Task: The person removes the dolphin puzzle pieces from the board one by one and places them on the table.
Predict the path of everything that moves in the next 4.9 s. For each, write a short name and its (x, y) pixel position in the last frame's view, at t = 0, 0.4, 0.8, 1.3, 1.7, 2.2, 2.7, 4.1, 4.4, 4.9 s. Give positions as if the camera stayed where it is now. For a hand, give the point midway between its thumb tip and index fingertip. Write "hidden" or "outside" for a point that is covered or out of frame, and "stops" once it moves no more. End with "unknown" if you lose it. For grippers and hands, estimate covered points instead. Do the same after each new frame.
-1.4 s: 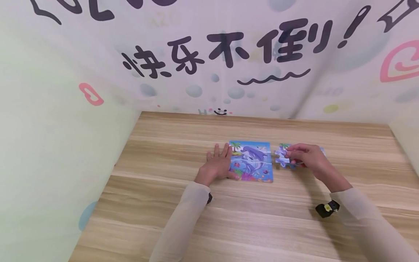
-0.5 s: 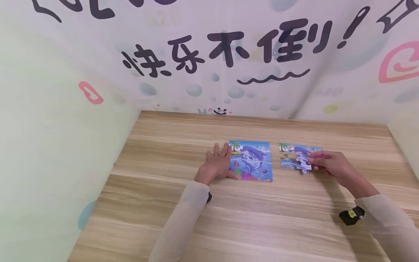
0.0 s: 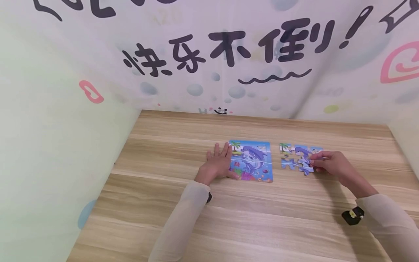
dolphin tail puzzle piece: (264, 159) (264, 159) (264, 159) (264, 159) (264, 159) (264, 159) (262, 159) (275, 159) (286, 160) (305, 163)
right hand: (307, 162) (308, 163) (307, 163) (305, 161) (293, 157) (266, 159) (264, 160) (280, 155) (291, 156) (308, 159)

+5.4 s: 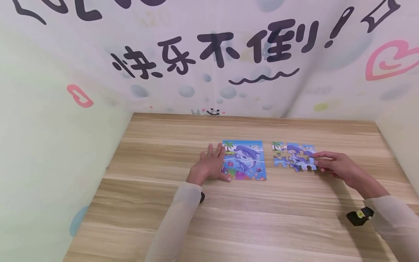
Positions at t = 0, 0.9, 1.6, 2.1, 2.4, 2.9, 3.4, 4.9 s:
right hand: (311, 160) (315, 163) (316, 163) (304, 160) (287, 160) (265, 162) (244, 164) (236, 164)

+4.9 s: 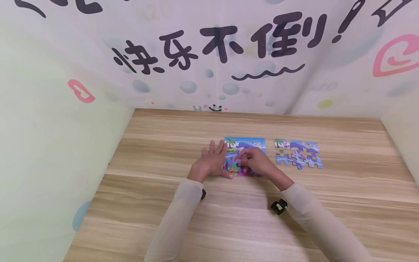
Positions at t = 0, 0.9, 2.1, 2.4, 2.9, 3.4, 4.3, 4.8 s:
green coral corner puzzle piece: (234, 165) (262, 167) (283, 172) stops
right hand: (238, 161) (265, 162) (287, 169) (287, 169) (287, 170) (288, 170) (267, 163) (251, 162)

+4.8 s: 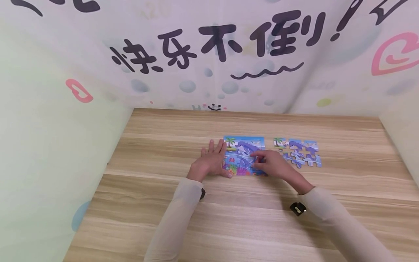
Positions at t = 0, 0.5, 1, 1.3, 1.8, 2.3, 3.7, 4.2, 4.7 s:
pink coral puzzle piece: (245, 169) (245, 169) (245, 169) (243, 168) (244, 167) (245, 165) (287, 171) (298, 173) (300, 175)
right hand: (251, 161) (247, 164) (246, 164) (247, 164) (248, 163) (251, 161) (293, 169) (304, 170) (306, 171)

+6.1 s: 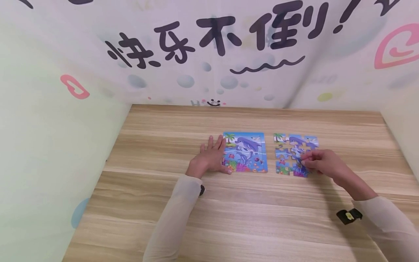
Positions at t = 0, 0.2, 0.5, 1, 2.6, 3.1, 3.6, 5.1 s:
blue fish corner puzzle piece: (260, 165) (260, 165) (260, 165) (260, 165) (262, 161) (280, 159) (295, 162) (319, 170)
right hand: (300, 162) (295, 160) (283, 159) (265, 157) (267, 157) (285, 158) (299, 162) (321, 169)

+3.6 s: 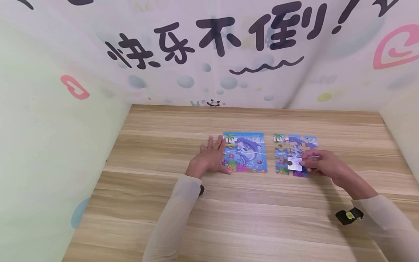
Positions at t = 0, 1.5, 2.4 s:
blue fish corner puzzle piece: (295, 162) (318, 170) (316, 170)
right hand: (299, 162) (321, 169) (321, 169)

